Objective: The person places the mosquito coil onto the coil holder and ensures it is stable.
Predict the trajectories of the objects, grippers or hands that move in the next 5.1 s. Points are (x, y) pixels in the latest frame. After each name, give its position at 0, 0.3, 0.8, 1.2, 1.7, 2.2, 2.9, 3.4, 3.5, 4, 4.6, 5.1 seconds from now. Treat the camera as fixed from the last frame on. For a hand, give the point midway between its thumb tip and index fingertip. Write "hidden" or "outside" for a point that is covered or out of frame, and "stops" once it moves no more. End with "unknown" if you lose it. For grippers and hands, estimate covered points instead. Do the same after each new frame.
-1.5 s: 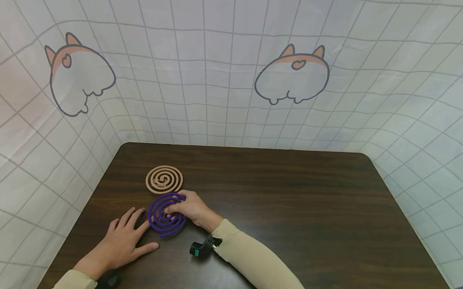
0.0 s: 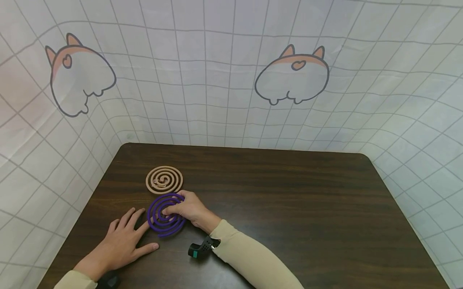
right hand: (169, 206) (169, 205) (170, 206) (170, 206) (170, 206) (170, 206) (171, 205) (173, 204) (174, 203) (177, 201) (185, 199) (197, 196)

